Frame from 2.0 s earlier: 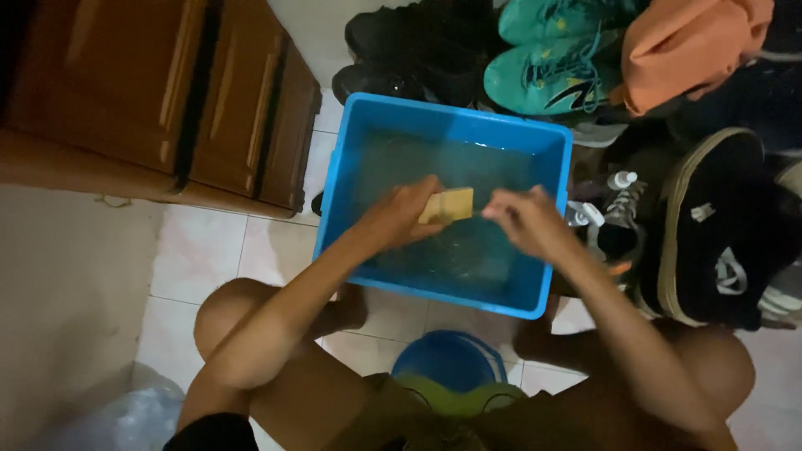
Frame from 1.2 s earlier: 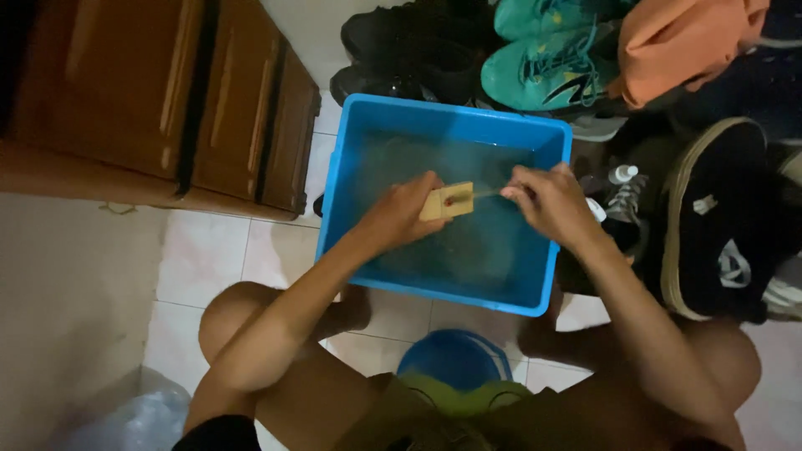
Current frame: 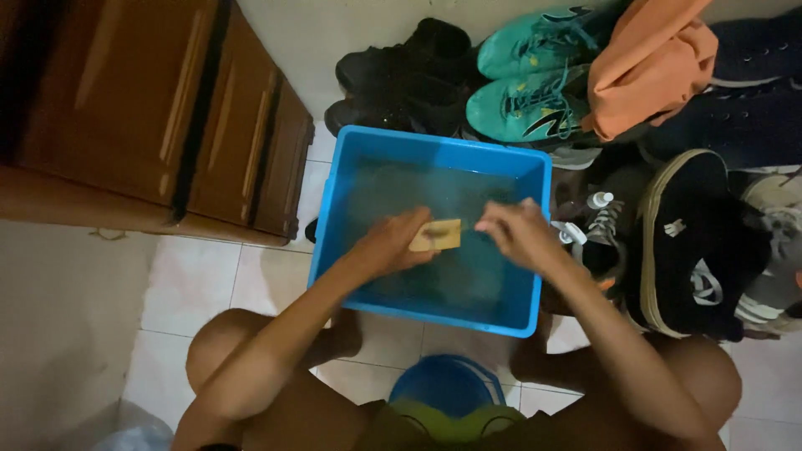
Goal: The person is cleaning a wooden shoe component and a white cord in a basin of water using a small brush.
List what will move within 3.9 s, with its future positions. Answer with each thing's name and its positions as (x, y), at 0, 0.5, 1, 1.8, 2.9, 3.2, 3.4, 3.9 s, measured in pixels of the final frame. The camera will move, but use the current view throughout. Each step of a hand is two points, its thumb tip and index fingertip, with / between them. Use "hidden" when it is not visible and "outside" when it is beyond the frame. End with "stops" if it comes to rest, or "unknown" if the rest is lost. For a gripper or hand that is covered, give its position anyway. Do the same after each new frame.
rectangular wooden block: (436, 234) (439, 237) (435, 234) (438, 237) (465, 269) (466, 272) (464, 267) (444, 215)
red-tipped toothbrush: (471, 228) (475, 229) (476, 226) (490, 208) (475, 201) (477, 198) (480, 196) (475, 219)
white cord (shoelace): (432, 237) (435, 239) (429, 236) (433, 237) (463, 264) (464, 265) (463, 260) (439, 217)
left hand: (435, 261)/(431, 229) (436, 261)/(434, 230) (433, 261)/(428, 227) (438, 266)/(431, 227) (457, 294)/(473, 248) (461, 296)/(469, 256) (461, 289)/(465, 253) (454, 233)/(432, 208)
right hand: (476, 228)/(485, 231) (478, 224)/(489, 232) (483, 224)/(487, 228) (497, 209)/(504, 221) (464, 227)/(463, 230) (463, 225)/(464, 226) (462, 224)/(465, 226) (445, 235)/(446, 230)

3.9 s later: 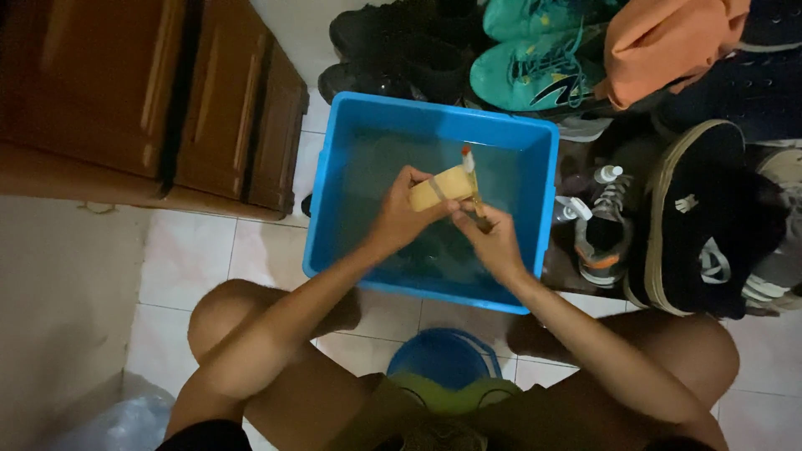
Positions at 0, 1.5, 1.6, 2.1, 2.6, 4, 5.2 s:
rectangular wooden block: (442, 188) (433, 189) (439, 192) (446, 202) (443, 204) (442, 210) (439, 212)
red-tipped toothbrush: (475, 192) (479, 200) (475, 206) (482, 205) (477, 205) (468, 213) (464, 210)
white cord (shoelace): (437, 190) (428, 189) (434, 191) (442, 201) (439, 201) (437, 208) (435, 209)
left hand: (453, 206)/(430, 181) (438, 207)/(427, 181) (442, 210)/(432, 184) (448, 228)/(440, 193) (443, 228)/(438, 194) (444, 231)/(440, 201) (439, 233)/(435, 204)
right hand: (443, 209)/(445, 204) (484, 198)/(482, 198) (479, 202)/(478, 205) (484, 200)/(490, 206) (482, 199)/(489, 207) (473, 213)/(478, 216) (467, 211)/(476, 215)

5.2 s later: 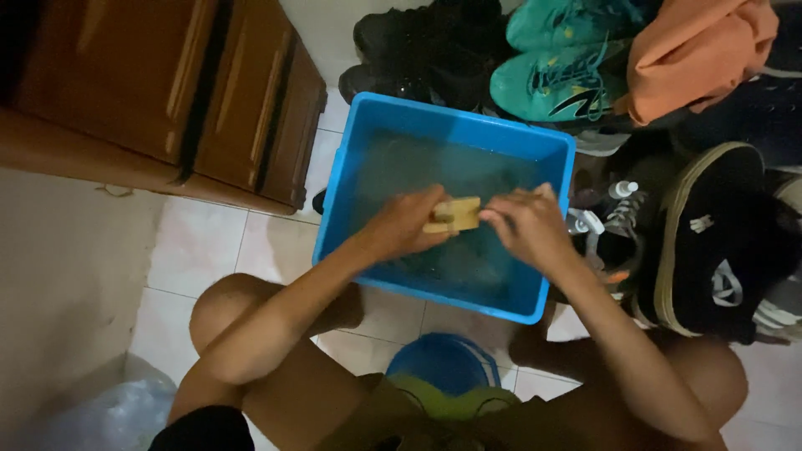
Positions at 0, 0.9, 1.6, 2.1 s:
red-tipped toothbrush: (476, 215) (494, 200) (485, 208) (490, 206)
right hand: (480, 216)/(488, 222) (502, 196)/(509, 209) (490, 209)/(497, 217) (500, 208)/(504, 218)

